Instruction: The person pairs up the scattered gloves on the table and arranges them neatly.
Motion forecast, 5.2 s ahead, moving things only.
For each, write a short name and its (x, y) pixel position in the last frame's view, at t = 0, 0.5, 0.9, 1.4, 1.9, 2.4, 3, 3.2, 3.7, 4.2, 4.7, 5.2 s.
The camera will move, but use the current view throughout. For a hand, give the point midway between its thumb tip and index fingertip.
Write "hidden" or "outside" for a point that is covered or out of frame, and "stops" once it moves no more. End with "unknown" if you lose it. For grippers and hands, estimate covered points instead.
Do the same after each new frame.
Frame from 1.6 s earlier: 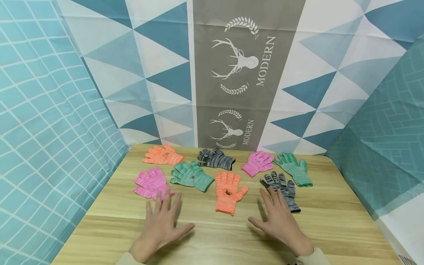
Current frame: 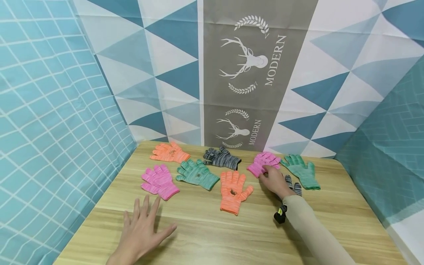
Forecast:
pink knit glove: (264, 163) (264, 162) (260, 163) (260, 162) (259, 162) (259, 163) (256, 163) (255, 163) (255, 165) (244, 166) (227, 170) (210, 177)
pink knit glove: (160, 183) (160, 183) (160, 183) (160, 183) (160, 183) (161, 181) (161, 185) (164, 192) (184, 211) (198, 216) stops
left hand: (162, 212) (162, 211) (162, 208) (155, 196) (154, 193) (155, 189) (159, 197) (162, 206) (181, 229) (198, 234) (200, 233) (182, 227)
right hand: (258, 171) (255, 174) (255, 173) (259, 169) (264, 166) (265, 167) (263, 168) (261, 168) (262, 169) (254, 172) (235, 174) (217, 180)

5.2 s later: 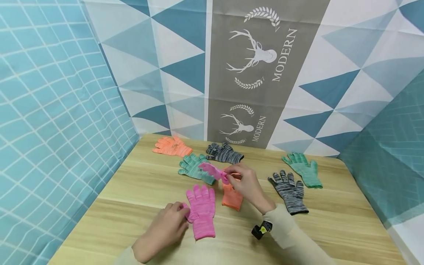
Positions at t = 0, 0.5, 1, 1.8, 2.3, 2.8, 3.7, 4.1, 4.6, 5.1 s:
pink knit glove: (215, 172) (201, 196) (201, 202) (201, 205) (201, 206) stops
left hand: (185, 222) (184, 221) (185, 220) (185, 220) (186, 217) (184, 195) (180, 202) (179, 199) (180, 202) (182, 203)
right hand: (221, 176) (206, 200) (201, 228) (204, 230) (202, 237) (202, 237) (201, 236) (204, 235) (212, 215) (213, 211)

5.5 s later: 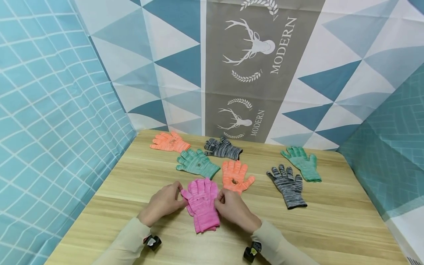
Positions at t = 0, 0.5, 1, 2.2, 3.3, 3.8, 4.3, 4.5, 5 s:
pink knit glove: (203, 203) (206, 203) (221, 190) (206, 204) (203, 203) (202, 202) (203, 202) (204, 204) (206, 209)
left hand: (180, 200) (180, 199) (180, 202) (181, 205) (182, 218) (188, 228) (182, 216) (185, 203) (193, 208)
right hand: (213, 204) (212, 206) (223, 187) (199, 209) (212, 224) (208, 227) (207, 230) (205, 234) (205, 240)

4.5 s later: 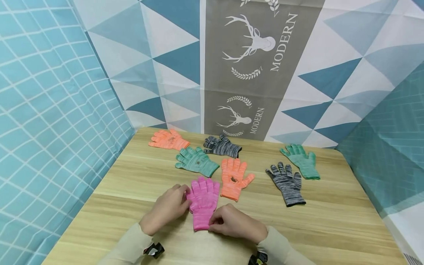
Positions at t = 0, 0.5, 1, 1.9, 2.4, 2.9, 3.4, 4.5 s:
pink knit glove: (203, 202) (206, 208) (207, 210) (206, 212) stops
pink knit glove: (203, 205) (205, 209) (206, 212) (206, 214) stops
left hand: (185, 201) (192, 206) (200, 227) (200, 224) (197, 216) stops
right hand: (204, 232) (204, 238) (214, 194) (208, 195) (206, 196) (197, 197) (206, 196) (211, 195)

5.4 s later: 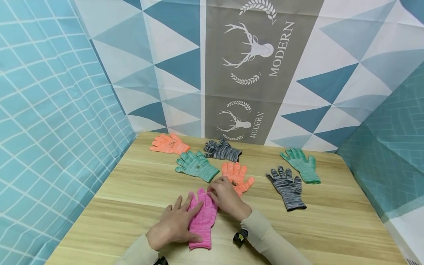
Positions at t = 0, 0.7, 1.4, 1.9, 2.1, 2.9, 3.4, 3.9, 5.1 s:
pink knit glove: (204, 217) (203, 217) (203, 217) (203, 217) (203, 217) (201, 217) (202, 216) (200, 217) (193, 214)
pink knit glove: (203, 219) (203, 218) (202, 219) (202, 219) (202, 219) (201, 218) (202, 217) (200, 219) (193, 216)
right hand: (204, 194) (204, 192) (203, 190) (203, 192) (202, 191) (210, 206) (204, 213) (199, 209) (195, 206)

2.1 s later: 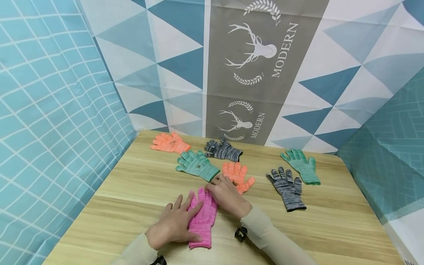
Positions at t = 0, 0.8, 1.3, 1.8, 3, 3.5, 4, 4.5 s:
pink knit glove: (203, 216) (202, 216) (203, 215) (201, 216) (194, 213) (187, 212) (181, 210) (173, 207)
pink knit glove: (203, 218) (202, 217) (203, 217) (201, 218) (194, 215) (187, 214) (181, 212) (173, 208)
right hand: (202, 190) (210, 205) (205, 212) (200, 209) (196, 205) (191, 210) (184, 208) (177, 204)

